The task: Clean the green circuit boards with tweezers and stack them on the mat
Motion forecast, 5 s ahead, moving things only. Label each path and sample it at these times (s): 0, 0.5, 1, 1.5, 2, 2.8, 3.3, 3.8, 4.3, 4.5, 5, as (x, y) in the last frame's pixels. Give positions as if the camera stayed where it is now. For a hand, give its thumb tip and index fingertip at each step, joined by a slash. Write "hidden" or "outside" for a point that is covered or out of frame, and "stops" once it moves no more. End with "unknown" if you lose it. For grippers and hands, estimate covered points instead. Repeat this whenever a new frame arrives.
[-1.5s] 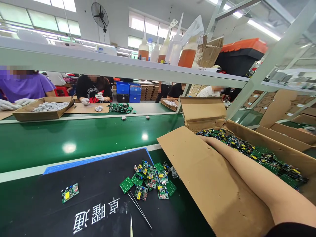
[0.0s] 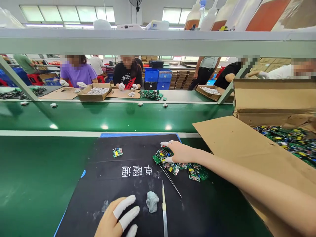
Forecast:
small green circuit board: hidden hidden hidden hidden (162, 162) (129, 180) (130, 181) (129, 177) (129, 176) (129, 177) (123, 182)
grey cleaning putty lump: (152, 201) (152, 201) (152, 201) (152, 201) (152, 201) (152, 201) (152, 201) (152, 201) (152, 201) (152, 201) (141, 180)
handful of green circuit boards: (170, 155) (178, 152) (178, 152) hidden hidden hidden hidden hidden hidden hidden hidden
black work mat with white characters: (136, 184) (136, 184) (139, 181) stops
left hand: (127, 214)/(137, 206) (86, 186)/(78, 172) (84, 182)/(79, 166) (98, 176)/(99, 163) (121, 168)/(125, 158) (129, 188)/(136, 178) (130, 189)/(133, 176) (128, 184)/(133, 174) (128, 181)/(132, 173) (129, 182)/(133, 174) (119, 193)/(131, 175)
right hand: (167, 159)/(161, 142) (209, 205)/(197, 189) (212, 205)/(207, 194) (180, 174)/(177, 163) (162, 164)/(158, 154) (131, 180)/(123, 172) (131, 178)/(125, 177) (139, 168)/(137, 170) (162, 207)/(155, 195) (159, 209)/(155, 195) (148, 182)/(139, 174)

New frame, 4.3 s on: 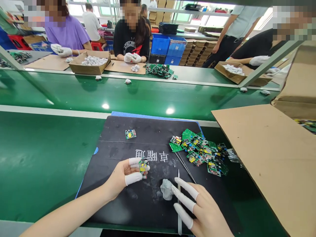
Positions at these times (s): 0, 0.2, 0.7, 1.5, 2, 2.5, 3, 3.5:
small green circuit board: (144, 167) (145, 169) (140, 177) (136, 177) (146, 187) (148, 198) (150, 194) (128, 168)
grey cleaning putty lump: (167, 190) (167, 190) (162, 176) (151, 172) (144, 170) (144, 170) (144, 170) hidden
left hand: (145, 175)/(146, 163) (146, 176)/(147, 164) (138, 192)/(147, 168) (131, 188)/(144, 165) (145, 201)/(153, 179) (147, 213)/(154, 197) (149, 200)/(156, 201) (124, 174)/(137, 161)
right hand: (180, 199)/(171, 187) (176, 200)/(171, 186) (168, 177)/(160, 170) (157, 176)/(153, 172) (158, 183)/(153, 179) (149, 195)/(145, 193) (152, 188)/(149, 194) (156, 164)/(151, 166)

